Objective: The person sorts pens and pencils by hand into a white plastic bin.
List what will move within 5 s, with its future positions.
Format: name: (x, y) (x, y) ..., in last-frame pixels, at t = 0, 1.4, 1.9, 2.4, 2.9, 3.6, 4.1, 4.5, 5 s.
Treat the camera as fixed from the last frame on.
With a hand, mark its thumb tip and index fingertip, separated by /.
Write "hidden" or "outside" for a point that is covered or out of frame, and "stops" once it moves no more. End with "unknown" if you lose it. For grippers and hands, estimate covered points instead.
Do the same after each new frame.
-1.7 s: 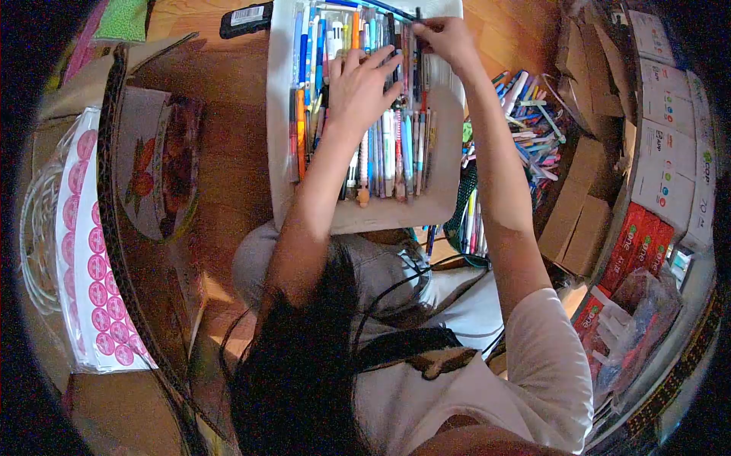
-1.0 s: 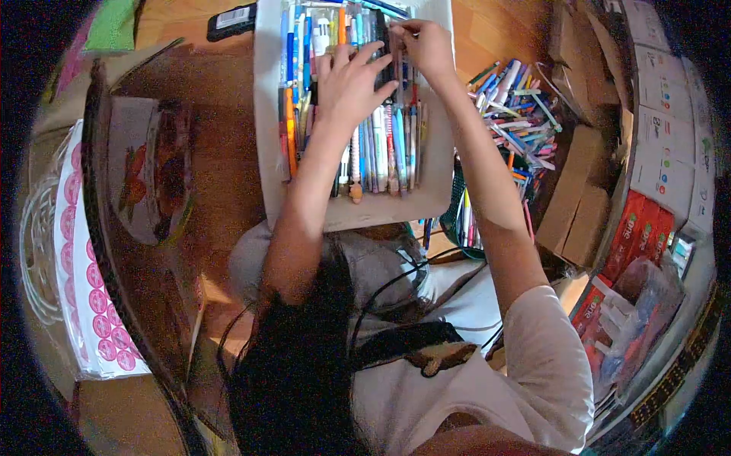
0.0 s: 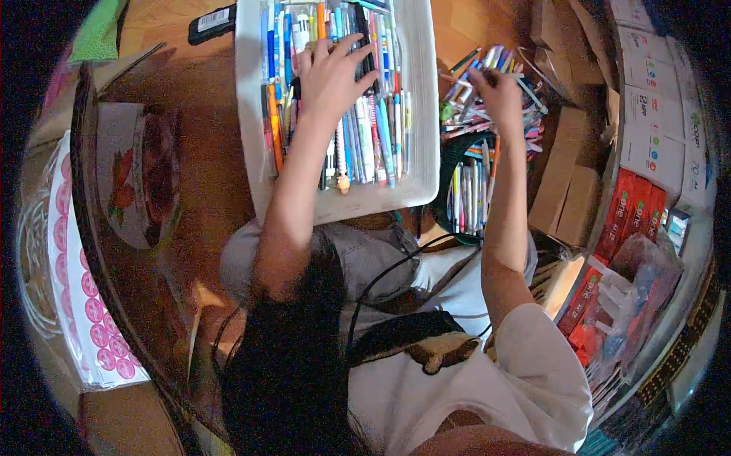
bunch of pens: hidden hidden hidden hidden hidden (500, 227) (496, 203) (470, 164) (477, 168)
white pen: hidden hidden hidden hidden hidden hidden (481, 212) (397, 51) (401, 54)
left hand: (374, 71)/(371, 46) (369, 73)/(369, 51) (384, 76)/(386, 55) (488, 197)/(467, 188) (481, 194)/(464, 187) (502, 221)/(495, 216) (493, 197)/(481, 196) (414, 50)/(391, 50) (418, 45)/(396, 37)
right hand: (470, 70)/(478, 77) (382, 44)/(392, 46) (477, 147)/(479, 140) (517, 213)/(510, 208) (516, 208)/(511, 201) (514, 231)/(492, 220) (489, 204)/(476, 207) (462, 177)/(449, 177) (471, 179)/(458, 184)

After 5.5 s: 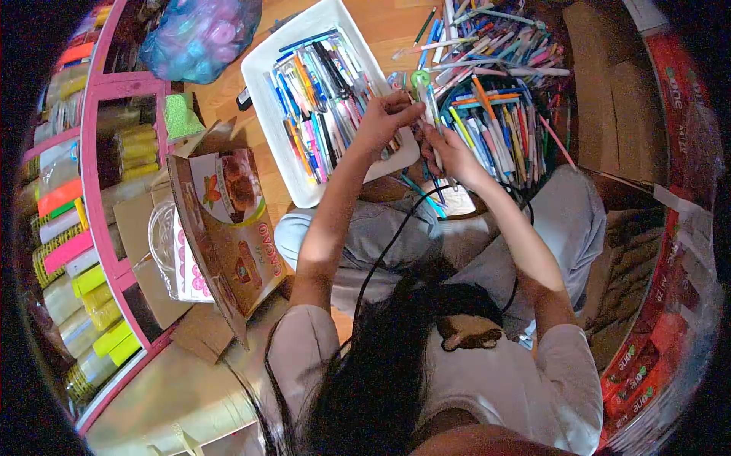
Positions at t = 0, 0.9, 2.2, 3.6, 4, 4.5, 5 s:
bunch of pens: (433, 120) (420, 128) (432, 118) (435, 113) (433, 119) hidden hidden
left hand: (423, 108)/(418, 113) (347, 45)/(332, 45) (338, 46)/(333, 51) (359, 52)/(350, 55) (361, 63)/(362, 62) (376, 110)/(374, 117) (391, 112)/(376, 117)
right hand: (426, 133)/(415, 134) (418, 139)/(417, 148) (428, 128)/(417, 135) (429, 124)/(419, 134) (437, 127)/(432, 129) (432, 142)/(431, 136) (494, 120)/(497, 118)

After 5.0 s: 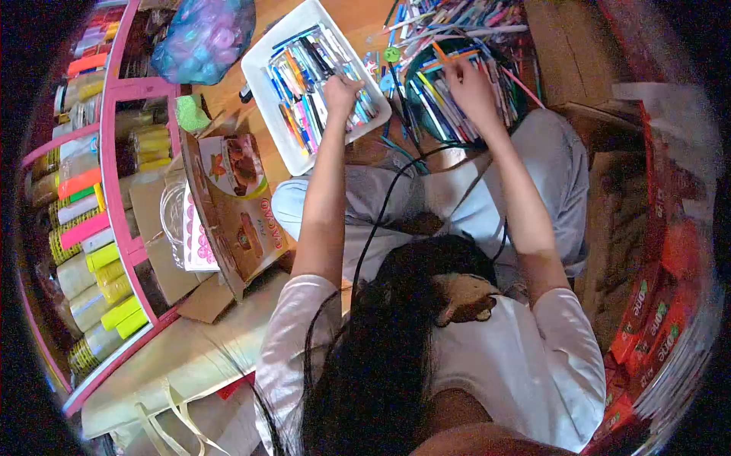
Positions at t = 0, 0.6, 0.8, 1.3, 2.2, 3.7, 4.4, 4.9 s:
thick white marker: hidden hidden (468, 120) (461, 113) (442, 123) hidden hidden hidden
orange and white pen: hidden hidden hidden hidden hidden (414, 78) (345, 97) (345, 95)
left hand: (366, 83)/(354, 89) (371, 110)/(376, 110) (382, 114)/(387, 113) (449, 106)/(445, 111) (359, 95)/(347, 91) (392, 75)/(386, 74) (354, 104)/(345, 109) (353, 98)/(344, 104)
right hand: (445, 67)/(452, 68) (440, 107)/(460, 99) (453, 110)/(466, 102) (463, 108)/(467, 112) (433, 121)/(429, 119) (436, 103)/(444, 102) (434, 111)/(450, 115) (432, 111)/(444, 115)

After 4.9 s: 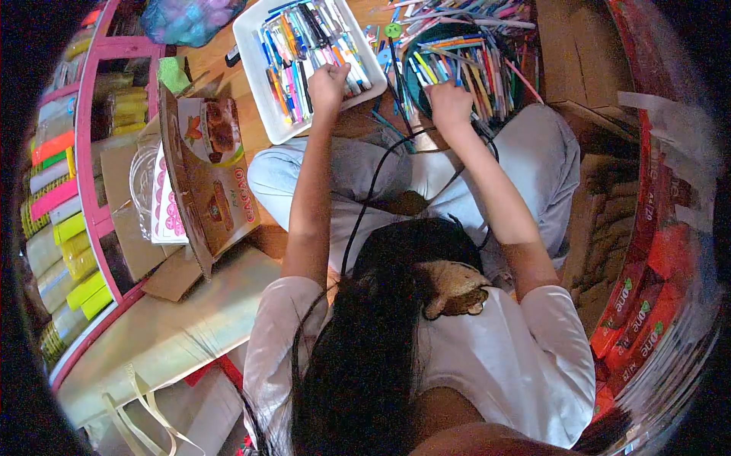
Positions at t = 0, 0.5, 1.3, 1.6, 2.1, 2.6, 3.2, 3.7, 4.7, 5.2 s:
white pen with pink cap: hidden (412, 82) (331, 65) hidden hidden hidden hidden hidden hidden hidden
slim white and red pen: hidden hidden hidden (446, 87) (388, 107) (318, 92) hidden hidden hidden hidden
dark blue pen: hidden hidden hidden hidden hidden hidden hidden hidden (398, 110) (315, 74)
white marker with blue cap: hidden hidden hidden hidden hidden hidden hidden hidden (414, 68) (434, 57)
left hand: (349, 67)/(337, 73) (411, 97)/(405, 97) (344, 71)/(333, 73) (348, 73)/(343, 73) (382, 85)/(385, 90) (329, 64)/(325, 77) (333, 64)/(324, 77) (339, 78)/(345, 84) (409, 77)/(410, 82) (313, 64)/(314, 74)
right hand: (430, 90)/(441, 96) (414, 82)/(416, 81) (454, 101)/(456, 92) (436, 92)/(442, 85) (395, 91)/(398, 89) (427, 65)/(424, 66) (425, 99)/(441, 94) (435, 87)/(438, 88) (411, 87)/(404, 96) (434, 72)/(441, 74)

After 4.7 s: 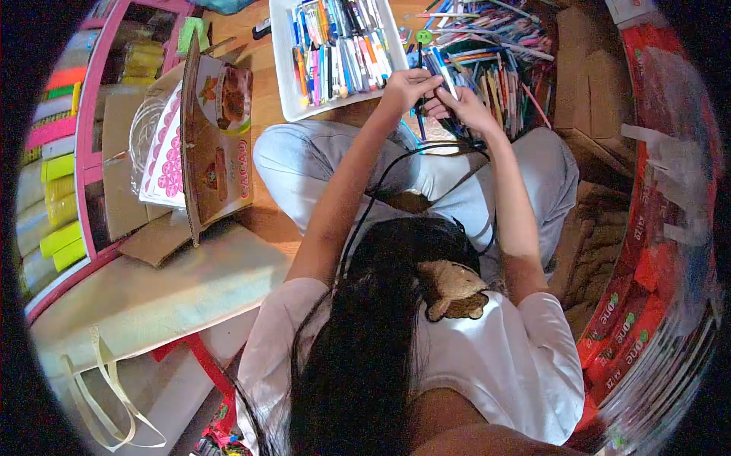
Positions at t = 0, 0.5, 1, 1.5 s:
dark blue pen: (420, 108) (345, 60) (347, 71) hidden
white marker with blue cap: (443, 73) (462, 67) (478, 46) (367, 47)
left hand: (438, 80)/(436, 85) (345, 51)/(343, 60) (354, 57)/(339, 61) (347, 54)/(340, 61)
right hand: (438, 90)/(428, 97) (460, 81)/(464, 85) (474, 63)/(476, 78) (368, 58)/(374, 60)

